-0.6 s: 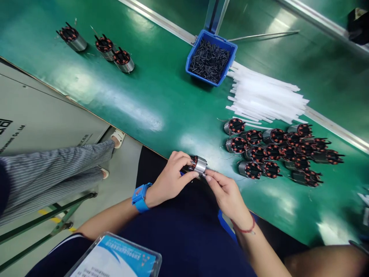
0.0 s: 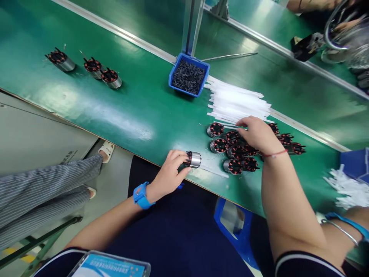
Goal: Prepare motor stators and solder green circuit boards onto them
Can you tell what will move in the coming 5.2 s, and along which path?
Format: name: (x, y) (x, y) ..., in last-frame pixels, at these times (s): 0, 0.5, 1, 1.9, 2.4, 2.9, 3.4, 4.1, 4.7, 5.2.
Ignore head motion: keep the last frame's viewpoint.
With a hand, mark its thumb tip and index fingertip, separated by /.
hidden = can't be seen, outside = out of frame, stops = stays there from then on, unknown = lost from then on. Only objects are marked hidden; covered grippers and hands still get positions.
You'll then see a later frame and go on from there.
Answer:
motor stator with copper windings: (193, 159) (190, 165) (188, 167) (188, 171) (190, 171) (190, 167) (195, 163) (191, 164) (190, 165) (189, 167)
white insulating sleeve: (214, 172) (213, 181) (203, 179) hidden hidden hidden hidden hidden hidden hidden
white insulating sleeve: (232, 127) (243, 127) (206, 172) (204, 176) (202, 178) (196, 176) (215, 179) (210, 177) hidden hidden
white insulating sleeve: hidden hidden hidden hidden hidden hidden hidden (210, 165) (200, 168) (200, 173)
left hand: (189, 167)/(192, 164) (187, 170)/(186, 168) (186, 174)/(185, 170) (177, 171)/(184, 172) (181, 176)/(186, 178) (188, 175)/(187, 173) (192, 171)/(192, 169) (187, 171)/(187, 170) (185, 173)/(184, 159) (183, 169)/(185, 174)
right hand: (239, 128)/(236, 125) (246, 130)/(244, 129) (215, 180)/(207, 172) (195, 176)/(193, 183) (193, 178)/(191, 177) (198, 178)/(190, 174) (235, 137)/(230, 131) (221, 172)/(215, 169) (201, 171)/(196, 172) (193, 175)/(192, 173)

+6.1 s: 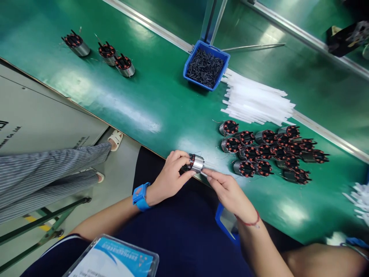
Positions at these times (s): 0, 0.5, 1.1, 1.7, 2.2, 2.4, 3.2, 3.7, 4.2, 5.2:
motor stator with copper windings: (196, 163) (203, 160) (200, 161) (200, 162) (198, 164) (198, 163) (198, 165) (200, 163) (199, 163) (197, 162)
white insulating sleeve: (205, 174) (220, 172) hidden hidden hidden hidden hidden hidden hidden hidden
white insulating sleeve: hidden hidden (236, 118) (211, 170) (209, 171) (208, 172) (208, 175) (206, 175) (204, 175) hidden
left hand: (193, 171)/(193, 167) (199, 166)/(200, 164) (194, 167)/(195, 164) (192, 165)/(196, 164) (187, 164)/(192, 167) (187, 164)/(190, 168) (188, 166)/(192, 171) (195, 170)/(194, 167) (197, 170)/(196, 170) (193, 170)/(194, 167)
right hand: (208, 177)/(198, 171) (253, 122)/(249, 119) (249, 122)/(246, 123) (218, 174)/(212, 174) (204, 172)/(201, 173) (200, 173)/(197, 168) (198, 173)/(201, 177) (202, 175)/(198, 171) (208, 181)/(200, 171) (236, 112)/(231, 111)

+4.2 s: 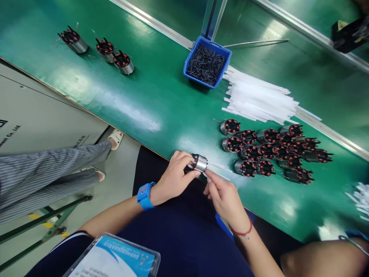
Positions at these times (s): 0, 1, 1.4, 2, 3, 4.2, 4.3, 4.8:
white insulating sleeve: hidden (227, 110) (224, 108) (215, 172) (204, 170) (205, 175) (205, 175) (203, 173)
left hand: (198, 170)/(196, 170) (194, 169)/(194, 167) (194, 167)/(192, 171) (192, 166)/(192, 164) (185, 164)/(193, 166) (188, 167)/(188, 172) (189, 166)/(188, 174) (194, 170)/(195, 167)
right hand: (209, 180)/(200, 171) (237, 110)/(232, 110) (231, 109)/(229, 110) (218, 176)/(212, 170) (203, 169)/(200, 176) (197, 175)/(201, 179) (196, 175)/(201, 179) (201, 176)/(198, 174)

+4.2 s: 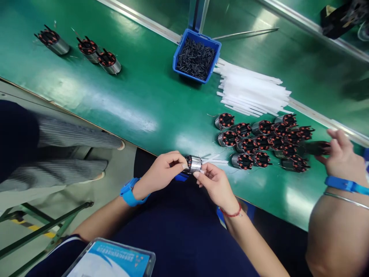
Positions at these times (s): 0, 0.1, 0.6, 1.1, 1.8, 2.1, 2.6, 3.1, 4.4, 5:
motor stator with copper windings: (194, 164) (193, 164) (193, 161) (196, 162) (209, 175) (259, 183) (296, 183) stops
motor stator with copper windings: (242, 161) (242, 161) (242, 161) (242, 161) (242, 161) (242, 161) (223, 162) (196, 156) (197, 160) (198, 158)
white insulating sleeve: hidden hidden hidden hidden hidden hidden hidden (230, 107) (206, 167) (204, 169)
left hand: (185, 165)/(185, 171) (185, 165)/(185, 172) (190, 167)/(191, 165) (192, 169)/(194, 166) (211, 175)/(208, 177) (233, 178)/(238, 169) (226, 172)/(226, 169) (195, 160)/(196, 161) (191, 161)/(193, 165) (196, 165)/(196, 164)
right hand: (194, 173)/(199, 176) (194, 173)/(199, 176) (198, 173)/(195, 171) (205, 175)/(202, 179) (207, 191)/(219, 170) (254, 184)/(272, 179) (272, 136)/(271, 127) (242, 111)/(240, 111) (202, 165)/(195, 163) (206, 168)/(200, 166)

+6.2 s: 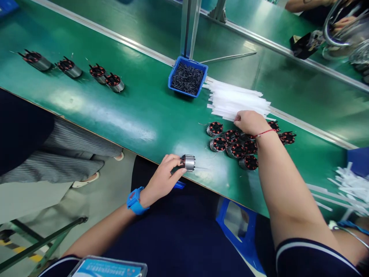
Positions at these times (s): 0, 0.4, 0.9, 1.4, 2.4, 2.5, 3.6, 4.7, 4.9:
motor stator with copper windings: (187, 162) (189, 162) (188, 162) (188, 162) (189, 163) (189, 162) (188, 167) stops
white insulating sleeve: (230, 119) (230, 121) (204, 166) (196, 165) (198, 173) (196, 172) (202, 181) hidden hidden
white insulating sleeve: hidden hidden hidden hidden hidden hidden (229, 120) (197, 175) (198, 176)
left hand: (184, 168)/(184, 170) (184, 168)/(185, 167) (183, 170)/(184, 167) (181, 169)/(185, 162) (188, 171)/(184, 165) (188, 169)/(185, 167) (187, 174)/(184, 173) (177, 170)/(184, 171) (179, 173)/(187, 172)
right hand: (236, 123)/(235, 122) (238, 123)/(235, 122) (216, 171)/(207, 169) (197, 165)/(194, 169) (191, 172)/(193, 175) (194, 173)/(190, 172) (237, 121)/(235, 122) (192, 177)/(189, 175) (192, 176)/(191, 178)

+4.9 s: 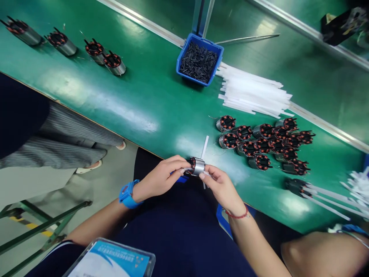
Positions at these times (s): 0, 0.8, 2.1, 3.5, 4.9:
motor stator with copper windings: (197, 166) (194, 169) (187, 159) (189, 162) (190, 164)
white insulating sleeve: (206, 174) (204, 175) (200, 168) hidden hidden
white insulating sleeve: (205, 147) (205, 147) (200, 149) (201, 170) (208, 178)
left hand: (185, 169)/(194, 169) (186, 167)/(186, 174) (185, 166)/(185, 165) (179, 169)/(183, 171) (186, 171)/(187, 170)
right hand: (200, 174)/(197, 175) (197, 176)/(194, 174) (209, 153)/(208, 155) (194, 168)/(190, 169) (248, 113)/(245, 113)

